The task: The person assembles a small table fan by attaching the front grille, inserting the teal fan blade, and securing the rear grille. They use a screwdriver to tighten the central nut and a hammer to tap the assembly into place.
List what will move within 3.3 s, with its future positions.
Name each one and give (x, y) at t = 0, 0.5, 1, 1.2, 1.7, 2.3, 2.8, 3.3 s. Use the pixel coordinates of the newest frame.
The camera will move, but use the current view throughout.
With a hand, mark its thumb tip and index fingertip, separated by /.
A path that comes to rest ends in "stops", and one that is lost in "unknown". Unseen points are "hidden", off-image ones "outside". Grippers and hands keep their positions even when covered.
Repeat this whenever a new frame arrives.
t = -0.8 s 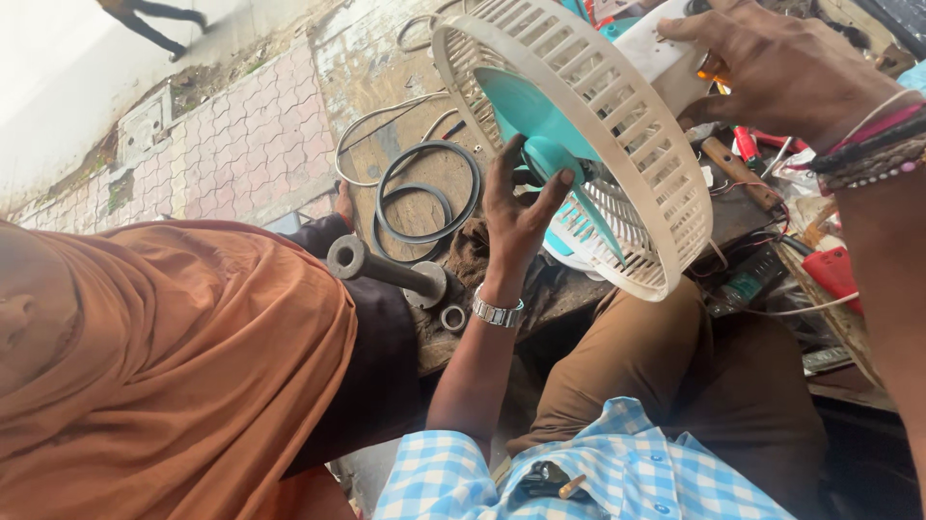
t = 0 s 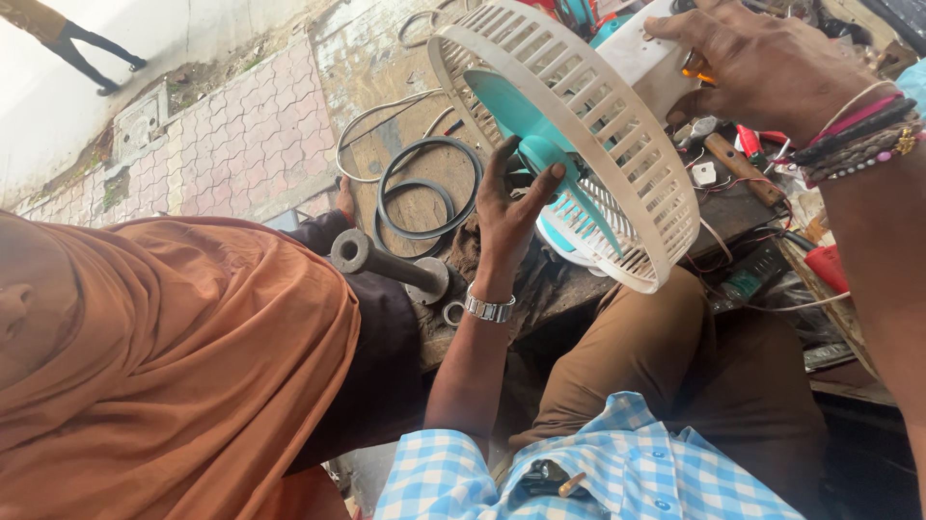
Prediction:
teal fan blade: (544, 150) (539, 151) (539, 150) (539, 151) (540, 153) (535, 149) stops
orange-handled screwdriver: (697, 69) (695, 71) (695, 75) (694, 76) (693, 80) (694, 104) stops
left hand: (561, 172)/(521, 136) (508, 161)/(533, 192) (559, 188)/(504, 134) (564, 191)/(512, 135) (566, 194)/(524, 134) (554, 193)/(523, 133) (507, 150)/(519, 138) (543, 195)/(512, 132)
right hand: (680, 117)/(661, 24) (679, 118)/(660, 26) (682, 115)/(662, 26) (681, 116)/(662, 27) (681, 118)/(660, 29) (694, 137)/(675, 45) (680, 127)/(669, 42) (673, 132)/(667, 43)

